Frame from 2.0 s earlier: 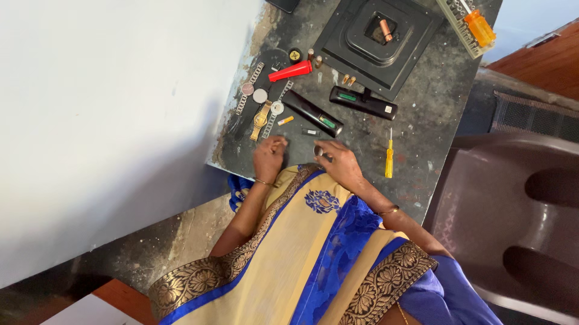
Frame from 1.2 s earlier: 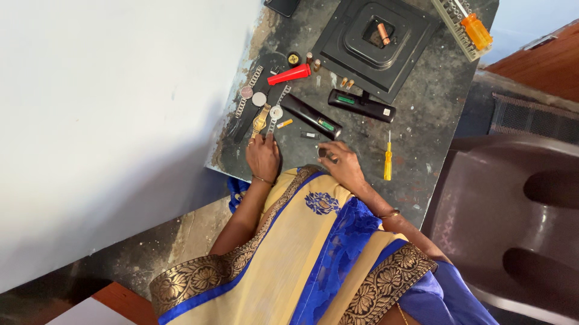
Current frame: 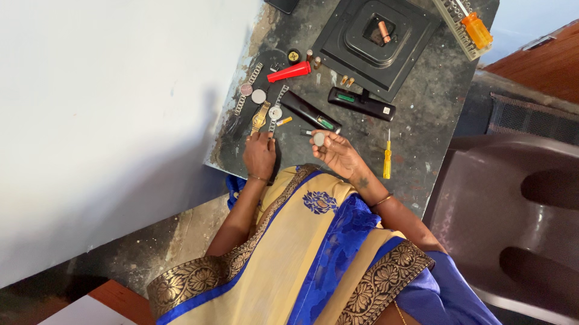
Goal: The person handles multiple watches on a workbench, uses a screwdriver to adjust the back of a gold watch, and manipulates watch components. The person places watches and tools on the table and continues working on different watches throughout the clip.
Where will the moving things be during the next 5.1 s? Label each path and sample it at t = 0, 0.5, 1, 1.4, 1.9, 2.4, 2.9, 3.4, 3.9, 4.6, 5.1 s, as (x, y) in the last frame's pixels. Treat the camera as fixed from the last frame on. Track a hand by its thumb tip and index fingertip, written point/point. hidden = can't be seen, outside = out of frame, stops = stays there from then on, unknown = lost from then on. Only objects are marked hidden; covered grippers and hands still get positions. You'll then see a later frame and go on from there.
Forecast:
round silver watch back cover: (318, 139) (323, 142) (292, 120) (278, 118) (277, 119) (305, 140) (333, 161) stops
small yellow battery: (284, 121) (284, 121) (287, 133) (292, 137) stops
left hand: (272, 140)/(270, 134) (271, 133)/(276, 119) (269, 142)/(260, 127) (276, 143)/(264, 131) (277, 144)/(265, 132) (276, 144)/(267, 137) (276, 137)/(268, 128) (275, 135)/(270, 131) (262, 137)/(250, 129) (281, 131)/(269, 125) (284, 126)/(272, 119)
right hand: (327, 139)/(315, 134) (330, 144)/(320, 136) (291, 129)/(293, 110) (283, 122)/(275, 113) (282, 125)/(274, 116) (329, 126)/(326, 120) (336, 157)/(334, 156) (331, 160)/(333, 154) (329, 170)/(330, 155) (333, 166)/(331, 155) (333, 165)/(332, 154)

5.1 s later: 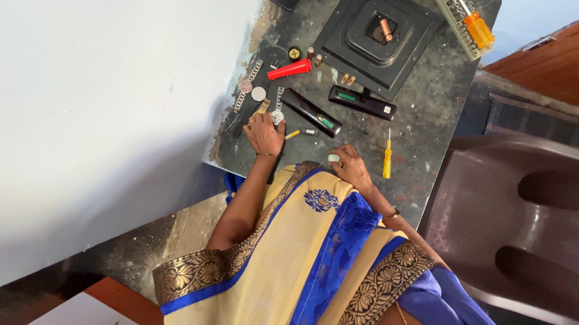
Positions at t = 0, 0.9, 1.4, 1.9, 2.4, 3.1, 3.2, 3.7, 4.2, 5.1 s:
silver metal-band watch: (277, 116) (279, 113) (279, 114) (280, 108) (298, 122) (309, 130) (310, 131) (312, 134) stops
round silver watch back cover: (333, 158) (333, 158) (332, 158) (333, 157) (332, 157) (333, 159) (333, 159) (340, 145) (321, 133) (314, 133)
left hand: (283, 123)/(270, 115) (284, 122)/(273, 108) (283, 122)/(274, 110) (284, 116)/(276, 108) (304, 129)/(296, 118) (310, 144)/(309, 120) (310, 144)/(309, 120) (303, 139)/(311, 126) (307, 135)/(317, 128) (311, 140)/(316, 131)
right hand: (331, 163)/(330, 152) (331, 162)/(330, 151) (330, 163)/(330, 151) (330, 163)/(329, 151) (330, 163)/(329, 152) (330, 164)/(332, 154) (330, 164)/(332, 154) (343, 143)/(344, 142) (328, 139)/(330, 137) (320, 148)/(316, 136)

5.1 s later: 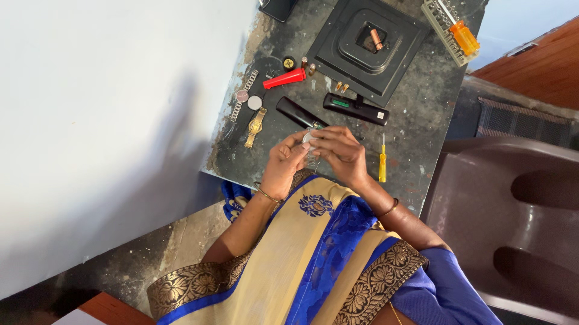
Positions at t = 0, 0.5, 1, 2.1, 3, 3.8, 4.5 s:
silver metal-band watch: (310, 140) (313, 143) (312, 157) (266, 132) stops
round silver watch back cover: (309, 138) (313, 143) (312, 157) hidden hidden hidden hidden
left hand: (307, 145)/(312, 136) (309, 147)/(315, 136) (306, 154)/(311, 149) (265, 140)/(260, 134) (246, 161)/(244, 157) (254, 137)/(246, 130) (248, 131)/(241, 131)
right hand: (315, 152)/(312, 140) (311, 155)/(316, 126) (316, 160)/(311, 141) (271, 115)/(269, 110) (283, 103)/(282, 94) (333, 164)/(333, 160) (331, 164)/(331, 160)

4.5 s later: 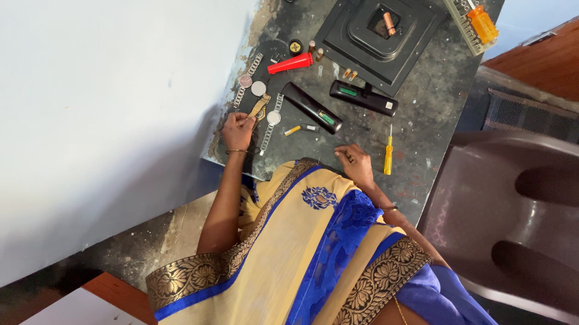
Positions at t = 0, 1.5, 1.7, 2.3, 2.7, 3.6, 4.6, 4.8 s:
left hand: (253, 118)/(245, 117) (263, 116)/(252, 108) (263, 102)/(252, 89) (263, 98)/(255, 91) (260, 102)/(253, 98) (264, 119)/(253, 109) (268, 117)/(256, 109) (269, 116)/(258, 110)

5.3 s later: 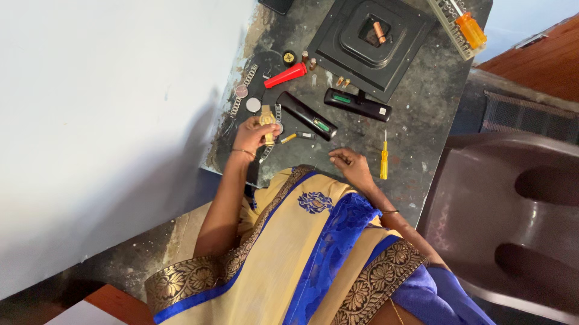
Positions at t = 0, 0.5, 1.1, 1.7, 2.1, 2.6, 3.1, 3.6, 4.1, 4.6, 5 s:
gold watch: (268, 121) (313, 137) (323, 148) (333, 159) (322, 140) (321, 134) (324, 142) (324, 144) (318, 148) (312, 142) (317, 141)
left hand: (272, 126)/(269, 121) (317, 150)/(314, 128) (312, 143)/(318, 143) (331, 170)/(335, 130) (320, 145)/(321, 135) (318, 139)/(314, 129) (319, 147)/(321, 139) (323, 151)/(322, 139) (319, 152)/(315, 143) (313, 147)/(310, 140) (316, 147)/(317, 136)
right hand: (333, 160)/(331, 154) (334, 147)/(331, 135) (333, 147)/(330, 135) (334, 148)/(330, 146) (345, 123)/(343, 120) (335, 150)/(332, 149) (334, 143)/(327, 140) (330, 142)/(326, 139) (352, 141)/(346, 138) (417, 145)/(417, 140) (361, 144)/(369, 131)

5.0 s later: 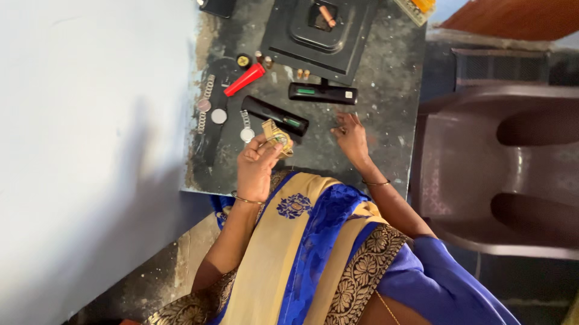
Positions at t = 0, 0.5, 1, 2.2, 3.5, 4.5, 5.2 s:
tiny thin screwdriver: hidden (330, 125) (326, 123) (304, 130) (290, 140) stops
right hand: (333, 130)/(337, 115) (329, 122)/(335, 122) (330, 125)/(325, 118) (311, 134)/(306, 126) (302, 144)/(296, 140) stops

